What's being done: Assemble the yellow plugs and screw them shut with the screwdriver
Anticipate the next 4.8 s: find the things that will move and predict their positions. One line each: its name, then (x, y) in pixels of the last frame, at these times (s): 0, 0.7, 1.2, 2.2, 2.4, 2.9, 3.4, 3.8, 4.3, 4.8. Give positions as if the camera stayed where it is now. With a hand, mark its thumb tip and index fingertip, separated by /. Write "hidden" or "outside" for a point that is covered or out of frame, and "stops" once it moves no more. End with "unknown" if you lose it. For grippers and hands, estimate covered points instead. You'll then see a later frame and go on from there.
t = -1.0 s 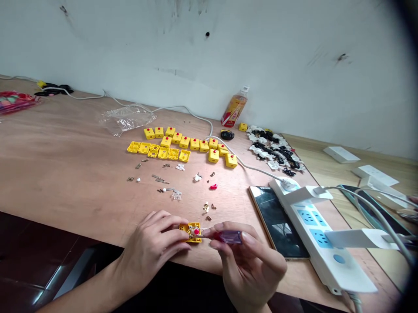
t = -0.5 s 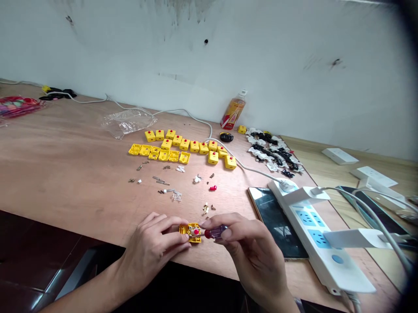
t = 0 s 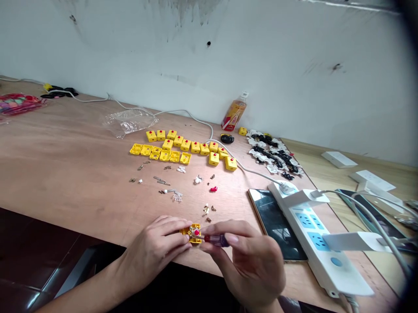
purple and red screwdriver: (209, 238) (215, 239) (209, 234) (207, 236) (206, 233) (207, 237) (206, 233) (209, 233) (202, 234) (203, 231)
right hand: (209, 243)/(227, 238) (216, 242)/(210, 236) (215, 243)/(206, 206) (210, 245)/(220, 233) (207, 239)/(225, 237) (210, 240)/(221, 233) (206, 240)/(227, 238) (210, 243)/(232, 236) (206, 238)/(214, 233) (210, 237)/(220, 238)

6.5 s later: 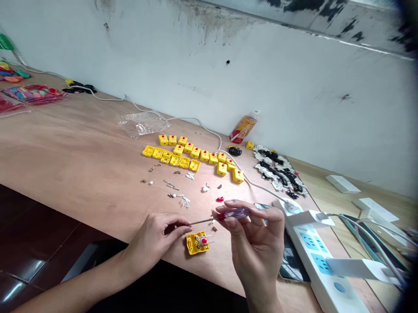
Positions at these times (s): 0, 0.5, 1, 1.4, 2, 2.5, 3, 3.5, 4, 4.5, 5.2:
yellow plug body with red button: (197, 243) (197, 243) (198, 243) (198, 243) (198, 240) (200, 237) stops
purple and red screwdriver: (221, 217) (222, 227) (224, 229) (222, 229) (215, 230) (216, 229) (216, 223) (214, 223) (217, 224) stops
left hand: (190, 225)/(192, 229) (191, 231)/(192, 235) (199, 265)/(198, 239) (198, 260)/(196, 243) (196, 251)/(201, 238) (195, 240)/(202, 239) (209, 275)/(210, 245) (217, 291)/(209, 238) (208, 289)/(209, 235) (206, 284)/(208, 234) (209, 279)/(210, 235)
right hand: (230, 216)/(251, 214) (229, 231)/(257, 229) (231, 230)/(252, 230) (233, 229)/(245, 228) (227, 233)/(230, 231) (227, 233)/(231, 235) (223, 229)/(225, 215) (218, 227)/(224, 220) (215, 228)/(234, 224) (215, 228)/(234, 227) (213, 227)/(234, 224)

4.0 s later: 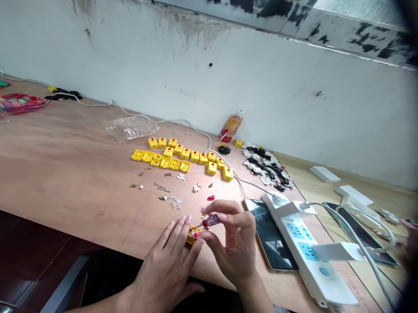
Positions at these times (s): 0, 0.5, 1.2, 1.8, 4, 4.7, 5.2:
yellow plug body with red button: (193, 235) (192, 236) (193, 235) (193, 236) (193, 222) (197, 228) (195, 233)
purple and red screwdriver: (206, 223) (205, 222) (207, 222) (206, 222) (240, 232) stops
left hand: (203, 288)/(201, 234) (201, 284)/(200, 234) (203, 278)/(202, 234) (205, 276)/(201, 235) (189, 234)/(195, 234) (187, 233)/(193, 231) (160, 152)/(161, 147)

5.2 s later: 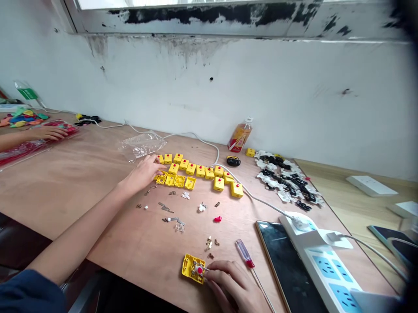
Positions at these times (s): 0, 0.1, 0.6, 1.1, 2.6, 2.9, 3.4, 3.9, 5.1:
purple and red screwdriver: (251, 265) (251, 265) (251, 265) (251, 265) (251, 265) (251, 265) (264, 258) (253, 257) (248, 257)
small yellow plug cover: hidden hidden (178, 230) (192, 290) (195, 268) (199, 274) stops
left hand: (164, 171)/(165, 166) (165, 173)/(166, 166) (177, 218)/(175, 219) (199, 285)/(199, 285) (187, 275)/(197, 262) (192, 279)/(200, 259) (204, 287)/(209, 268) (170, 187)/(174, 191) (196, 194)/(203, 198)
right hand: (215, 280)/(203, 277) (214, 279)/(203, 276) (235, 290)/(231, 281) (196, 305)/(195, 276) (202, 272)/(195, 267) (226, 257)/(223, 238) (266, 265)/(264, 245) (255, 264)/(258, 252) (250, 266)/(249, 252)

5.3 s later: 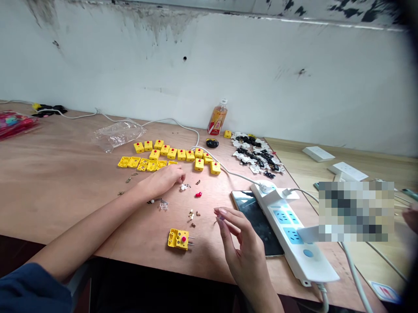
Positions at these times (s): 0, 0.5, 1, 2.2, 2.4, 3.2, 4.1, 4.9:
purple and red screwdriver: (221, 217) (222, 218) (238, 222) (228, 246) (216, 236) (205, 233) (201, 234) (192, 231)
left hand: (180, 178)/(182, 184) (181, 179)/(182, 182) (188, 190)/(191, 195) (191, 236)/(189, 227) (191, 237)/(195, 224) (187, 250)/(190, 236) stops
right hand: (221, 225)/(219, 212) (224, 224)/(221, 211) (244, 230)/(270, 230) (233, 245)/(272, 251) (220, 239)/(243, 236) (211, 239)/(218, 231) (207, 239)/(213, 234) (193, 234)/(191, 228)

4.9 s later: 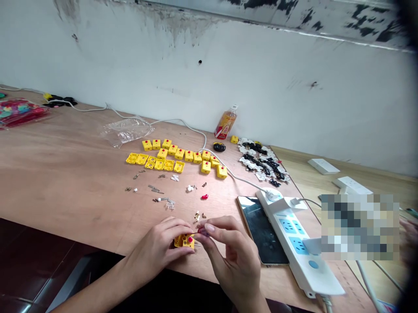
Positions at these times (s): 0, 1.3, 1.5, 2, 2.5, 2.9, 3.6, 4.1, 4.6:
yellow plug body with red button: (184, 242) (193, 249) stops
purple and red screwdriver: (202, 231) (229, 235) (224, 237) (210, 235) stops
small yellow plug cover: (189, 242) (197, 249) stops
left hand: (194, 249)/(199, 237) (191, 260)/(200, 240) (195, 257)/(202, 244) (196, 257)/(200, 246) (196, 257)/(201, 244) (198, 257)/(199, 244) stops
right hand: (203, 235)/(205, 228) (230, 235)/(248, 231) (226, 238)/(244, 232) (212, 245)/(210, 229) (218, 239)/(225, 229) (212, 242)/(220, 233) (215, 241)/(227, 236) (215, 243)/(225, 235) (216, 241)/(224, 234)

